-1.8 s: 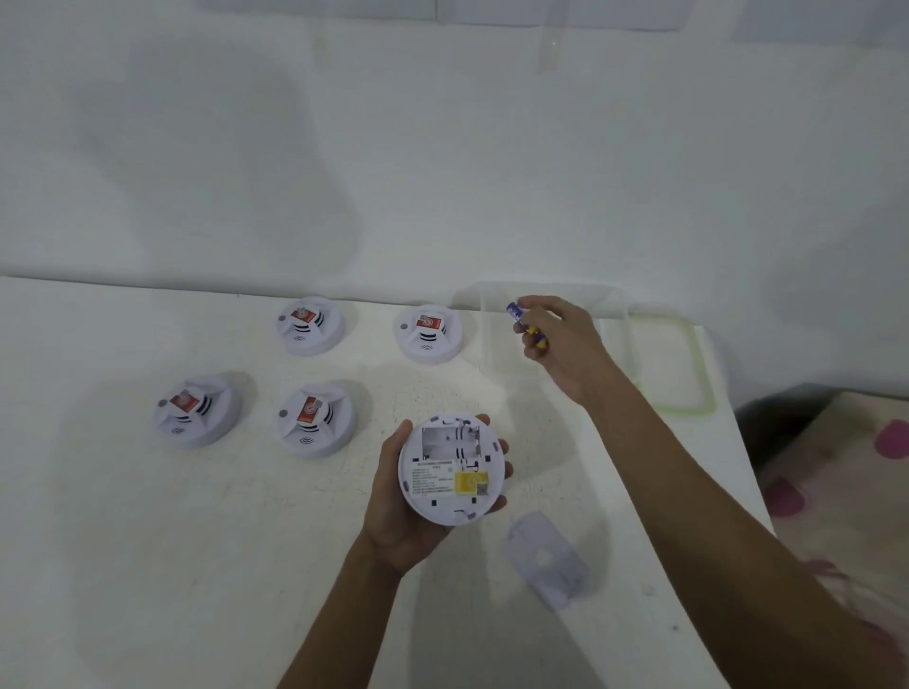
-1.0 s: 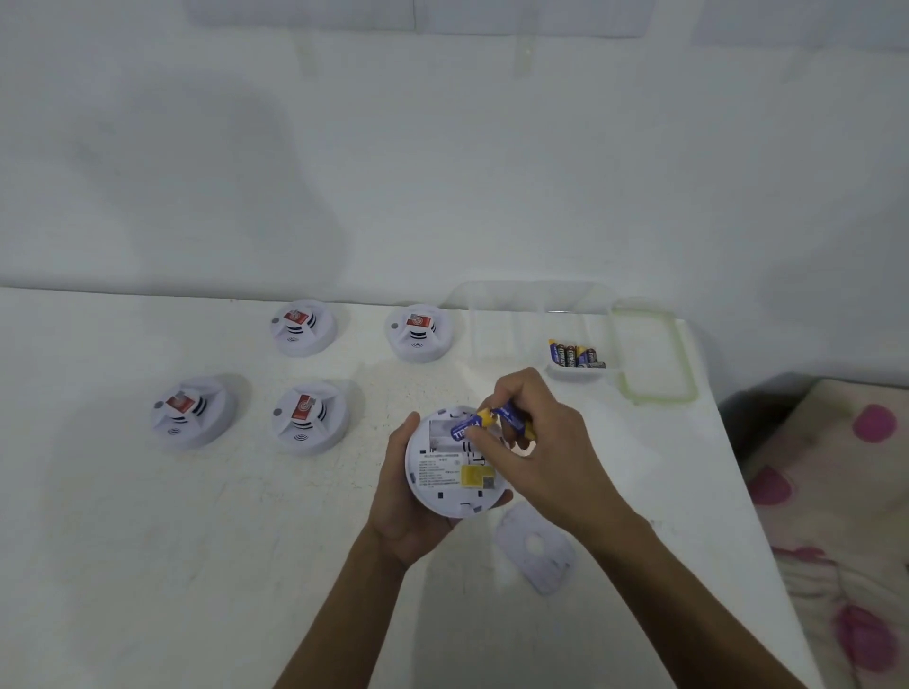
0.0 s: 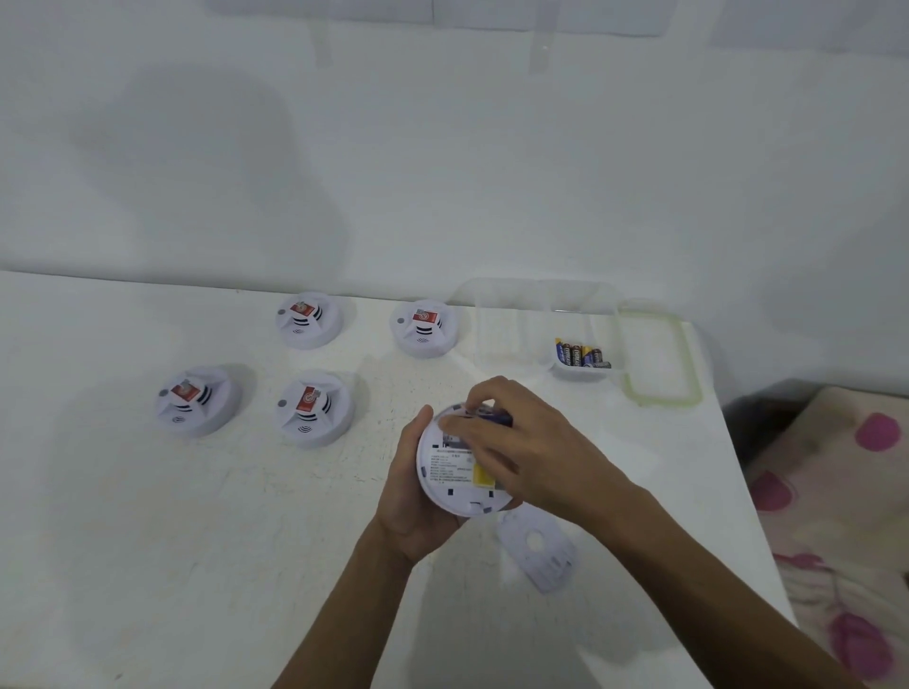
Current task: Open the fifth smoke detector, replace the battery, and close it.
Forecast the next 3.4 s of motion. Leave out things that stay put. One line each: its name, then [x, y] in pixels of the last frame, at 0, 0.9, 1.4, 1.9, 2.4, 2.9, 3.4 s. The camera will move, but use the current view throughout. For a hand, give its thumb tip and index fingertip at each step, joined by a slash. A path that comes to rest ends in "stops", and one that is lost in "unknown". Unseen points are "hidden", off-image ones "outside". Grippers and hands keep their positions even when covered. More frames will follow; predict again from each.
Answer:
white round smoke detector: [467, 460] [462, 451] [462, 450] [462, 451] [463, 453] [460, 445] [440, 450]
blue and yellow battery: [464, 421] [458, 417] [462, 415] [462, 417] [464, 419] [463, 412] [437, 418]
blue and yellow battery: [491, 415] [479, 428] [470, 430] [467, 433] [464, 434] [460, 429] [437, 433]
right hand: [466, 461]/[448, 425] [487, 435]/[481, 421] [489, 440]/[498, 432] [491, 441]/[497, 429] [478, 449]/[495, 434] [471, 457]/[476, 430] [528, 471]/[532, 443]

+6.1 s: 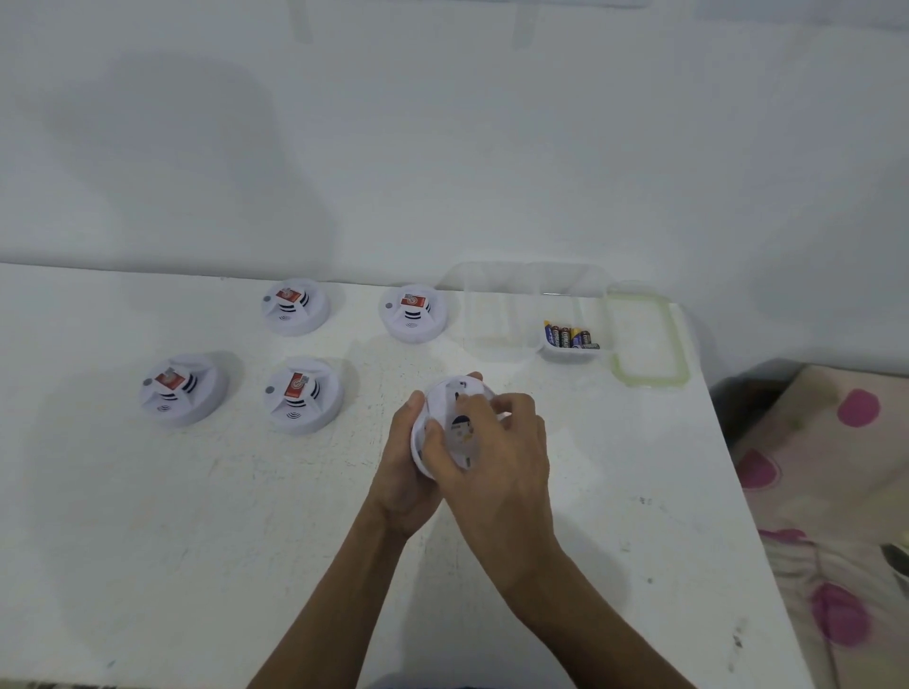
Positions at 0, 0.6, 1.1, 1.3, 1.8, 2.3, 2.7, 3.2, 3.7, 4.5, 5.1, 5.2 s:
white round smoke detector: [457, 426] [456, 416] [491, 411] [494, 417] [496, 432] [496, 441] [492, 448] [470, 447] [424, 446] [391, 444] stops
left hand: [435, 387]/[472, 378] [421, 393]/[458, 388] [442, 400]/[453, 366] [448, 405]/[455, 369] [451, 420]/[460, 383] [451, 425]/[462, 389] [447, 432]/[459, 394] [428, 430]/[443, 394] [388, 434]/[400, 395] [361, 432]/[373, 391] stops
right hand: [428, 423]/[457, 400] [426, 431]/[469, 377] [533, 406]/[517, 387] [536, 415]/[522, 393] [536, 431]/[526, 401] [537, 436]/[526, 406] [535, 444]/[522, 412] [521, 441]/[507, 412] [486, 439]/[469, 413] [461, 442]/[448, 413] stops

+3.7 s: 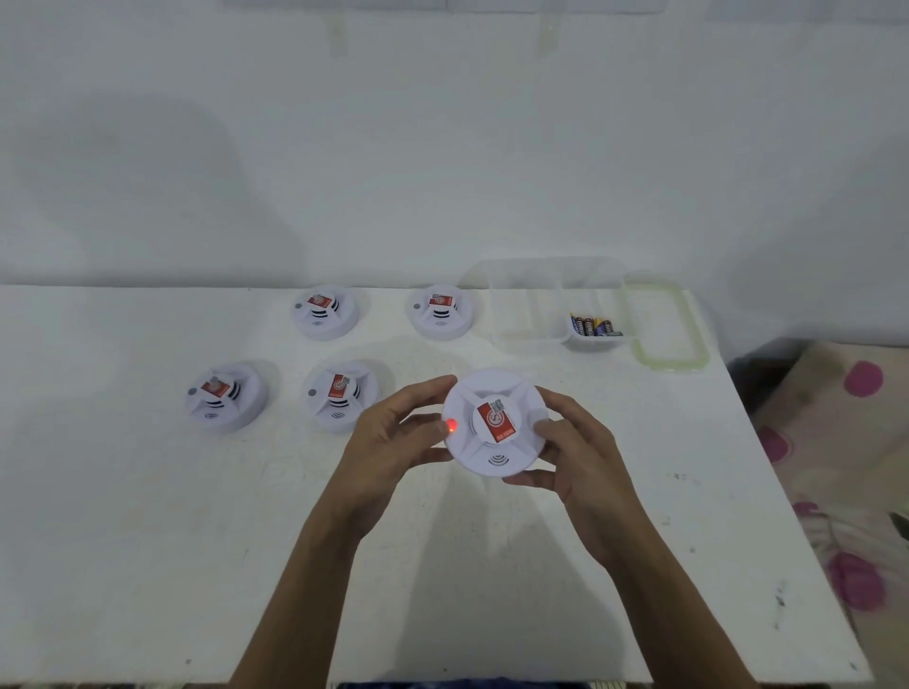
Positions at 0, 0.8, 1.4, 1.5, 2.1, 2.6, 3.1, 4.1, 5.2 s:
white round smoke detector: [494, 422] [473, 422] [473, 425] [473, 426] [472, 428] [457, 427] [371, 395] [203, 309] [210, 318]
left hand: [450, 417]/[456, 381] [427, 416]/[432, 379] [425, 420]/[431, 381] [426, 421]/[432, 382] [424, 423]/[430, 384] [411, 419]/[413, 382] [310, 393]/[322, 367] [159, 315]/[155, 306] [319, 311]/[330, 293]
right hand: [539, 418]/[520, 395] [516, 422]/[501, 396] [514, 424]/[499, 398] [516, 424]/[499, 400] [515, 428]/[499, 402] [499, 425]/[484, 400] [398, 398]/[398, 373] [221, 312]/[217, 306] [416, 294]/[407, 286]

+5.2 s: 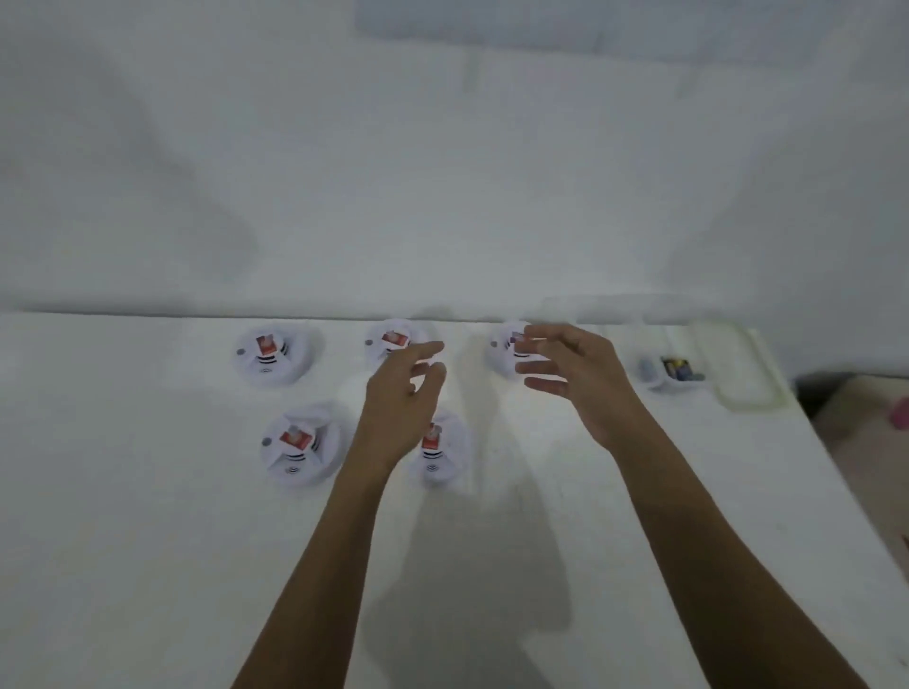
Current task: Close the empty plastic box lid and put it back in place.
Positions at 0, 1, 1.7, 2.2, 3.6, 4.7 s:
empty clear plastic box: [596, 337] [596, 344] [585, 382] [581, 458] [563, 497] [567, 500]
clear lid with green rim: [737, 365] [740, 363] [817, 355] [686, 388] [573, 497] [576, 502]
left hand: [436, 362]/[443, 341] [618, 372]/[582, 362] [573, 410]/[561, 397] [533, 445]/[547, 438] [516, 489]/[518, 460] [523, 501]/[506, 469]
right hand: [541, 346]/[526, 335] [776, 398]/[807, 380] [861, 381]/[860, 362] [754, 419]/[740, 392] [631, 549]/[637, 519] [638, 514]/[643, 473]

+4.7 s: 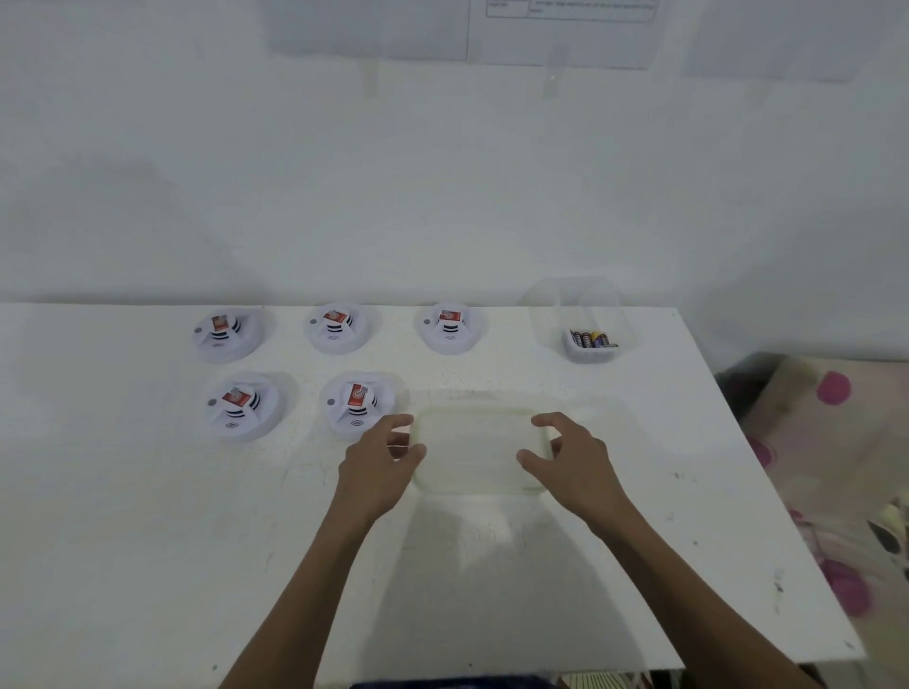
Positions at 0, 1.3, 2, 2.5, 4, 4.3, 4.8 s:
empty clear plastic box: [479, 453] [478, 452] [476, 451] [480, 451] [483, 479] [484, 483] [510, 457]
clear lid with green rim: [479, 449] [478, 448] [476, 447] [480, 447] [483, 476] [484, 480] [510, 454]
left hand: [422, 441]/[412, 417] [421, 446]/[412, 430] [415, 443]/[413, 429] [418, 442]/[433, 461] [447, 452]/[441, 449] [455, 476]/[435, 446] [508, 518]/[480, 417]
right hand: [520, 448]/[533, 417] [519, 451]/[543, 420] [521, 450]/[541, 414] [519, 449]/[542, 409] [497, 465]/[523, 476] [493, 474]/[514, 429] [523, 516]/[523, 439]

